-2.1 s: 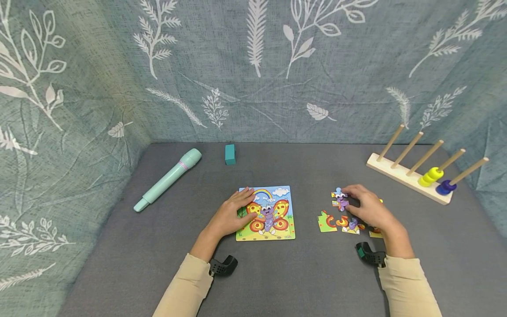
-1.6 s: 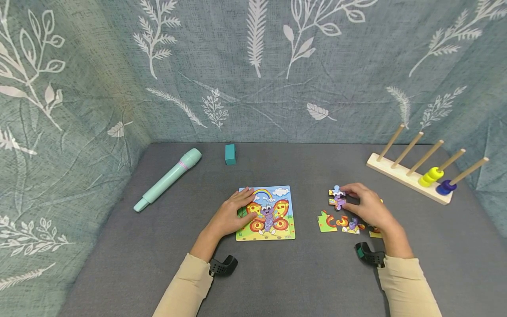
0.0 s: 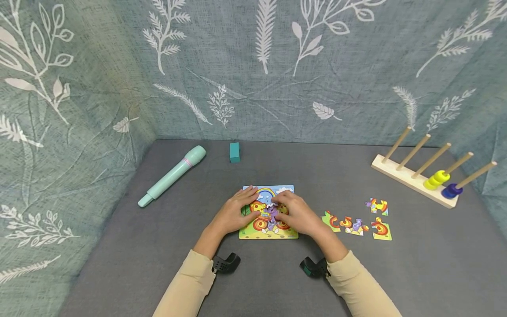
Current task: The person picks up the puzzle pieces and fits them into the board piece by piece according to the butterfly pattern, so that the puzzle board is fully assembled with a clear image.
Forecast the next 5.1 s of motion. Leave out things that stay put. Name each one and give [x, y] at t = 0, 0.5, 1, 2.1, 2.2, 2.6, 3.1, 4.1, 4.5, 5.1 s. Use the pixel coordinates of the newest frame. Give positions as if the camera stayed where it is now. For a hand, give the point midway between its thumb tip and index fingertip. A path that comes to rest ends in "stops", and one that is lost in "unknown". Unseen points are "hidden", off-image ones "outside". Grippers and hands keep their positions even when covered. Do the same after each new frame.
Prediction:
right hand: [263, 206] [260, 208] [260, 208] [261, 206] [265, 204] [292, 200] [339, 194] [366, 203] [368, 205] [367, 199]

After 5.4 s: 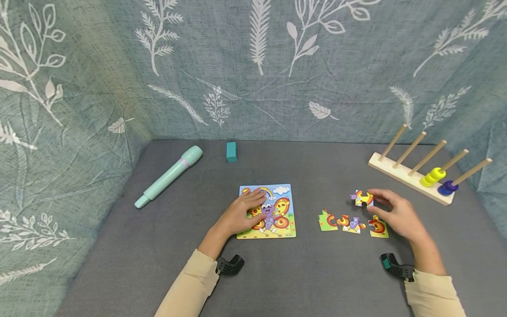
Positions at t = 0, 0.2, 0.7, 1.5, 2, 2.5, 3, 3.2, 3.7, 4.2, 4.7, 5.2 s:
yellow upper wing puzzle piece: [363, 198] [354, 199] [324, 206] [283, 207] stops
right hand: [352, 199] [343, 200] [316, 206] [274, 207] [271, 205] [270, 206] [271, 205] [271, 204] [271, 204] [271, 204] [281, 201] [302, 209]

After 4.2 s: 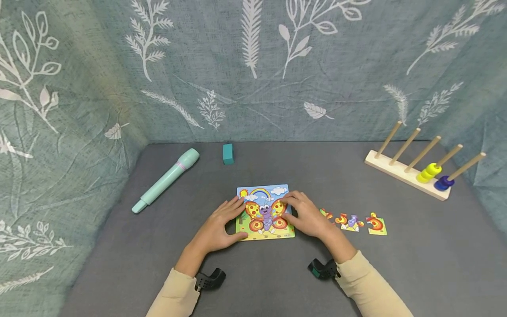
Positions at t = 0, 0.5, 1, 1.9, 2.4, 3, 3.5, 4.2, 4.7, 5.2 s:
green corner puzzle piece: [326, 214] [326, 214] [326, 214] [325, 221] [323, 218] [314, 217] [286, 221] [252, 227] stops
right hand: [269, 206] [279, 203] [300, 210] [315, 218] [314, 216] [305, 217] [277, 221] [245, 225] [241, 226] [240, 225]

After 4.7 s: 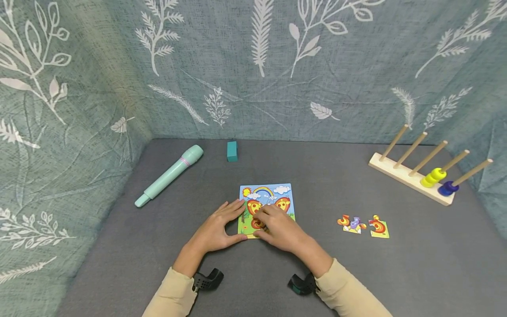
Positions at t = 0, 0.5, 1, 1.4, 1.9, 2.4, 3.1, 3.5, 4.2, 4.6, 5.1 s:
purple butterfly body puzzle piece: [352, 224] [352, 224] [352, 224] [352, 224] [352, 224] [352, 224] [352, 224] [353, 223] [351, 219] [349, 217] [337, 222]
right hand: [244, 224] [243, 223] [243, 223] [243, 222] [244, 222] [269, 216] [328, 214] [339, 221] [338, 218] [337, 217] [324, 221]

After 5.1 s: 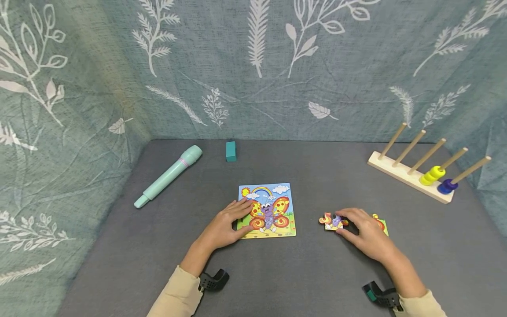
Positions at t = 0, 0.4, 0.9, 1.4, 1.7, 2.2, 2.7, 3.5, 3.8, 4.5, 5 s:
purple butterfly body puzzle piece: [334, 222] [314, 226] [285, 226] [267, 225] stops
right hand: [323, 221] [304, 223] [276, 224] [258, 221] [256, 221] [257, 222] [256, 222] [257, 222] [257, 222] [284, 215] [331, 212]

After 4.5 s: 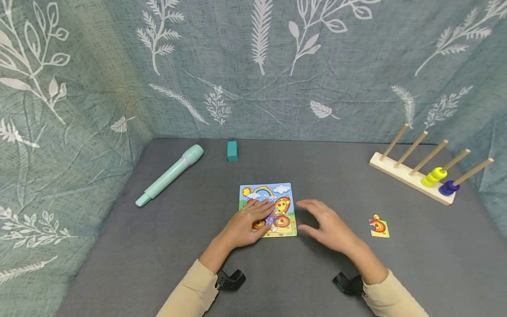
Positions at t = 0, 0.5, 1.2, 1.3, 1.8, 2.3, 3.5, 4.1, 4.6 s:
orange lower wing puzzle piece: [379, 227] [379, 227] [379, 227] [379, 225] [377, 224] [375, 220] [299, 221] [281, 220] [280, 221]
right hand: [286, 214] [333, 211] [363, 221] [363, 223] [363, 224] [361, 220] [289, 219] [272, 219] [270, 221]

